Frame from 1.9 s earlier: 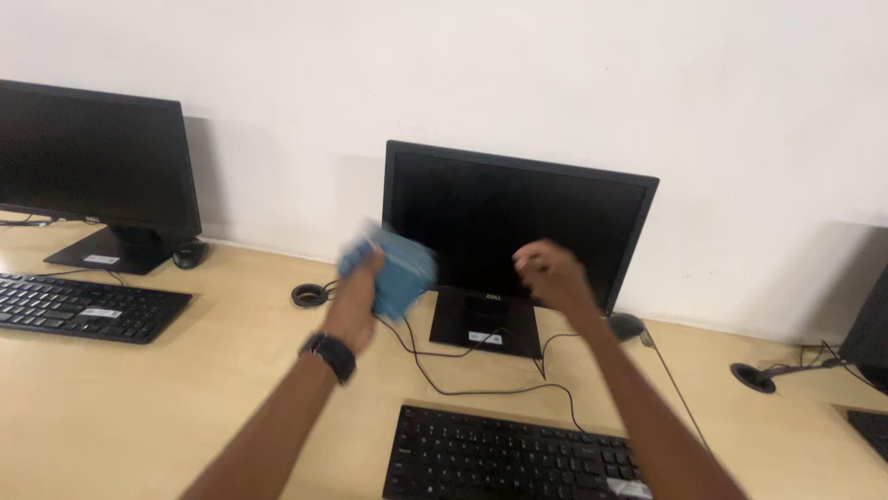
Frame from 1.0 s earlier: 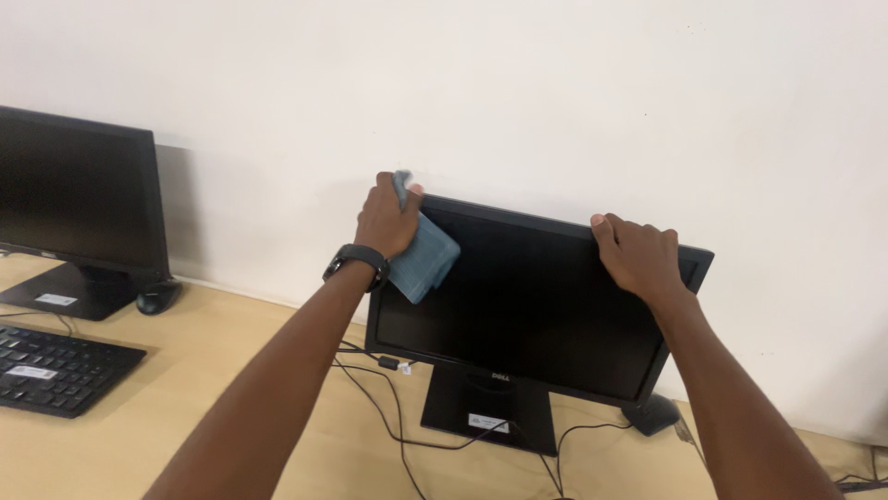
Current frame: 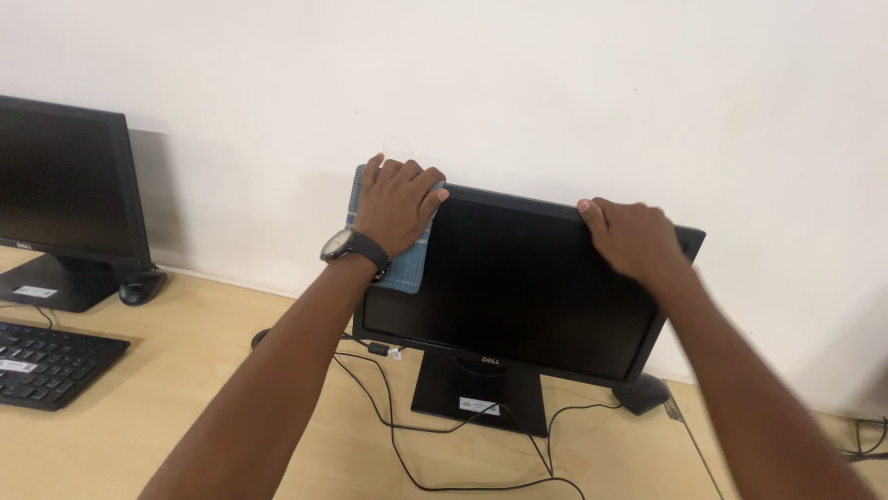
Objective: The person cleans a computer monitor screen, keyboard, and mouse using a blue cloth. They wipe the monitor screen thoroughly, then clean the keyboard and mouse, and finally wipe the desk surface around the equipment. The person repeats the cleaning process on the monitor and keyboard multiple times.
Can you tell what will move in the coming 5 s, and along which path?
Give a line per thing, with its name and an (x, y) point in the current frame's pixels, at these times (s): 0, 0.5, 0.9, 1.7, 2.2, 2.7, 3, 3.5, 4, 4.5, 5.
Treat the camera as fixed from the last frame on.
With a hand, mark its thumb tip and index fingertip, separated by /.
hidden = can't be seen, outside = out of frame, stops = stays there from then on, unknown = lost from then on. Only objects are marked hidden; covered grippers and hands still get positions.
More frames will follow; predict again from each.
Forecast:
blue cloth: (398, 243) (421, 228) (417, 226) (420, 237) (402, 330) (414, 254) (418, 239) (411, 311) (403, 363) (430, 354) (509, 380)
left hand: (445, 189)/(436, 183) (414, 152)/(412, 171) (383, 158)/(397, 168) (386, 181)/(380, 191) (368, 275)/(373, 295) (378, 180)/(384, 188) (381, 167)/(387, 180) (376, 254)/(377, 262) (364, 319)/(371, 327) (391, 329)/(379, 335) (470, 350)/(466, 356)
right hand: (586, 203)/(599, 226) (596, 217)/(632, 229) (597, 216)/(631, 239) (591, 210)/(624, 233) (589, 209)/(621, 233) (597, 211)/(629, 237) (596, 213)/(630, 239) (598, 214)/(631, 234) (592, 215)/(624, 230) (593, 215)/(626, 227) (582, 216)/(614, 224)

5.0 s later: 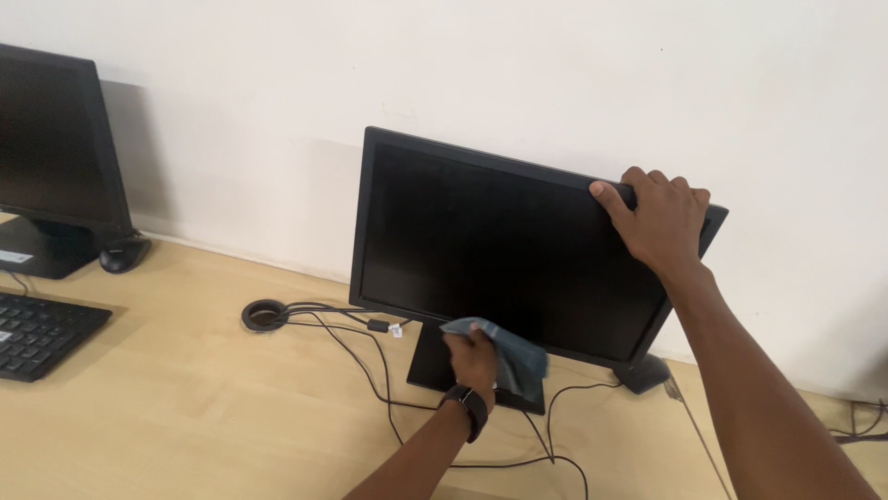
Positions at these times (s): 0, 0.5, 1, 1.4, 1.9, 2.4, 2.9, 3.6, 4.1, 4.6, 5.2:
blue cloth: (511, 354) (422, 331) (411, 327) (406, 297) (446, 320) (428, 301) (427, 242) (452, 270) (442, 277) (494, 279) (503, 259)
left hand: (472, 323)/(467, 330) (372, 300)/(361, 294) (444, 346)/(415, 290) (448, 309)/(412, 270) (475, 336)/(474, 287) (454, 301)/(456, 258) (461, 235)/(450, 183) (481, 267)/(479, 214) (472, 280)/(478, 228) (522, 297)/(545, 244) (533, 230)/(563, 178)
right hand: (594, 188)/(626, 197) (596, 187)/(631, 197) (601, 187)/(636, 197) (604, 188)/(639, 199) (605, 187)/(639, 200) (601, 185)/(636, 198) (602, 183)/(638, 198) (603, 182)/(638, 198) (605, 183)/(641, 201) (608, 179)/(644, 193) (520, 256)/(535, 224)

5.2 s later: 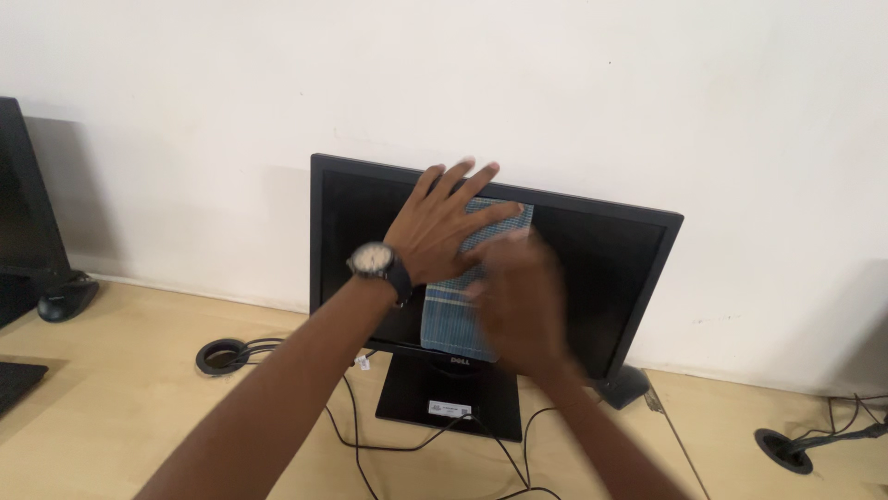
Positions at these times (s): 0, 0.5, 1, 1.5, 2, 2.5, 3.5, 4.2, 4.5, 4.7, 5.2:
blue cloth: (466, 282) (481, 253) (457, 294) (463, 297) (535, 294) (491, 216) (569, 240) (484, 223) (560, 238) (562, 240) (550, 308)
black Dell monitor: (486, 269) (493, 263) (486, 257) (479, 252) (484, 256) (488, 266) (460, 262) (443, 259) stops
left hand: (494, 251)/(519, 200) (511, 165)/(478, 199) (518, 165)/(481, 190) (537, 168)/(475, 203) (540, 170)/(506, 161) (536, 152)/(511, 128) (494, 238)/(470, 179) (483, 207)/(454, 171) (481, 212)/(452, 171) (484, 217)/(452, 173) (485, 222)/(449, 172)
right hand: (482, 278)/(495, 245) (429, 281)/(457, 230) (422, 320)/(433, 274) (432, 306)/(462, 267) (502, 291)/(549, 270) (454, 217)/(494, 178) (573, 205)/(594, 185) (485, 202)/(502, 167) (567, 198)/(595, 176) (577, 197)/(607, 177) (585, 276)/(586, 279)

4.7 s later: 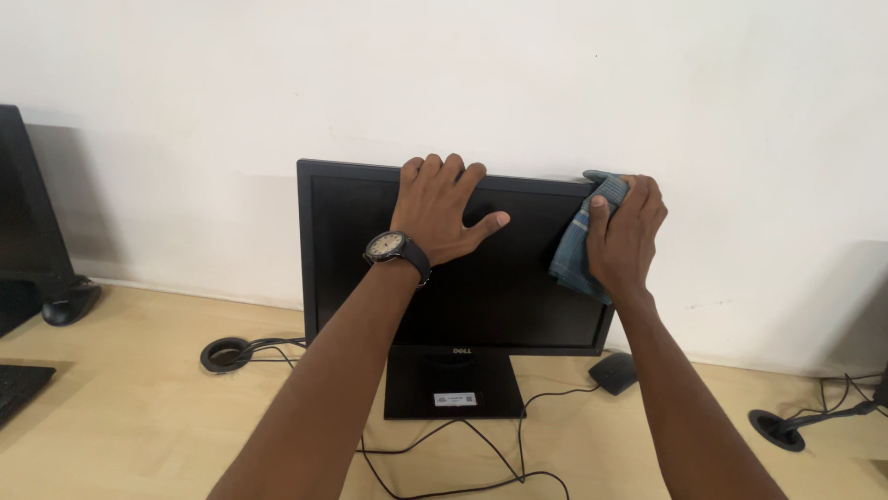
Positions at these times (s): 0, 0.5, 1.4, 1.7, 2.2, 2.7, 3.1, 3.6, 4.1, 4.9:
blue cloth: (583, 239) (571, 307) (566, 314) (560, 351) (559, 351) (592, 254) (574, 298) (571, 312) (544, 342) (343, 357)
black Dell monitor: (465, 260) (463, 260) (465, 267) (465, 265) (467, 264) (464, 268) (461, 270) (456, 271) (439, 270) (403, 262)
left hand: (508, 219)/(475, 178) (510, 223)/(472, 178) (510, 230)/(472, 179) (511, 230)/(472, 179) (513, 232)/(475, 179) (512, 235)/(474, 184) (508, 236)/(469, 184) (502, 237)/(465, 182) (485, 236)/(448, 180) (262, 294)/(260, 295)
right hand: (597, 196)/(625, 177) (605, 274)/(606, 277) (606, 270)/(612, 264) (598, 316)/(598, 320) (604, 313)/(602, 315) (639, 206)/(646, 191) (612, 256)/(623, 245) (614, 265)/(619, 261) (587, 296)/(592, 292) (382, 341)/(395, 347)

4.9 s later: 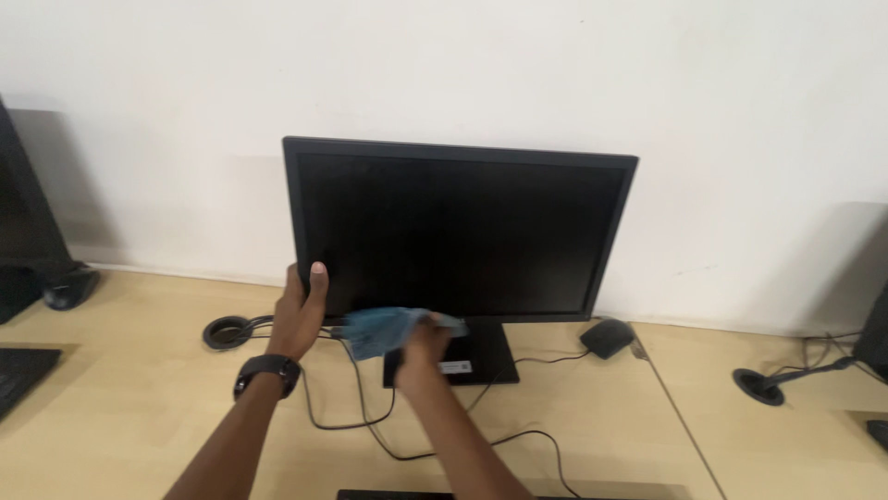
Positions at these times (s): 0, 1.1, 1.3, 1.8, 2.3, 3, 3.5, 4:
blue cloth: (388, 331) (595, 383) (666, 472) outside outside outside outside outside
black Dell monitor: (455, 233) (441, 241) (476, 248) (19, 309) stops
black keyboard: (416, 496) (416, 496) (416, 496) outside outside outside outside outside
thin black cables: (386, 421) (386, 421) (386, 421) (386, 421) (386, 421) (339, 414) (283, 317) (281, 406)
left hand: (321, 267)/(312, 270) (365, 318)/(324, 277) (384, 321)/(336, 280) (452, 436)/(408, 389) (424, 452)/(394, 401) (376, 408)/(377, 409) (309, 302)/(323, 303) (346, 386)/(350, 383)
right hand: (427, 314)/(437, 321) (644, 354)/(619, 358) (681, 395)/(664, 407) (750, 486)/(761, 483) (657, 457)/(669, 456) (559, 460)/(565, 457) (548, 460)/(555, 461) outside/(426, 431)

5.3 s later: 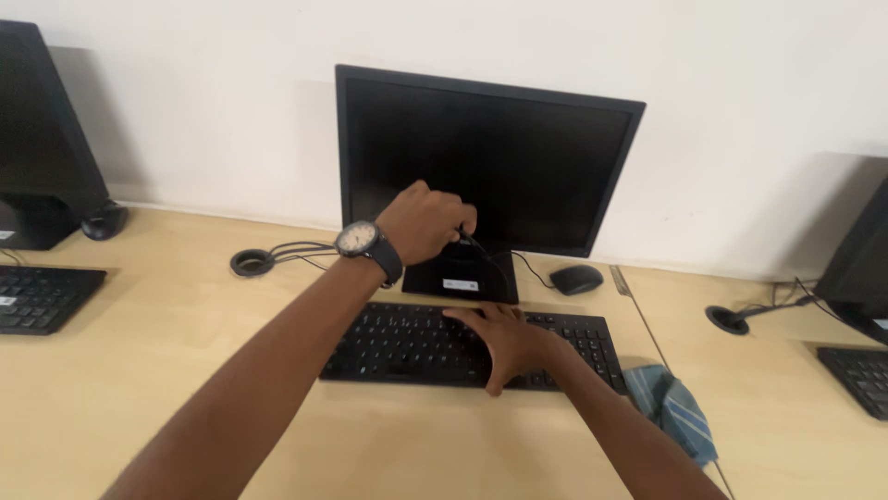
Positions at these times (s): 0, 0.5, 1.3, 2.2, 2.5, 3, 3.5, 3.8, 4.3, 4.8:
blue cloth: (672, 410) (672, 410) (672, 410) (672, 410) (494, 411) (462, 303) (402, 305) (211, 281) (334, 290) (483, 315)
black keyboard: (472, 349) (470, 343) (410, 329) (346, 313) (366, 310) (376, 317) (374, 318) (385, 313) (385, 320) (383, 322)
black wired mouse: (576, 279) (576, 279) (517, 269) (522, 309) (535, 323) stops
thin black cables: (469, 239) (460, 267) (347, 252) stops
left hand: (460, 237)/(465, 232) (439, 262)/(461, 259) (431, 363)/(425, 317) (352, 349)/(343, 300) (301, 336)/(261, 286) (293, 344)/(249, 286) (287, 347)/(246, 286) (287, 343)/(260, 281) (298, 352)/(254, 282) (299, 353)/(271, 287)
right hand: (501, 399)/(448, 315) (486, 389)/(446, 310) (550, 294)/(527, 259) (517, 321)/(549, 296) (530, 371)/(537, 338) (469, 321)/(500, 294) (402, 318)/(425, 293) (258, 322)/(273, 282) (354, 315)/(382, 284) (483, 342)/(516, 316)

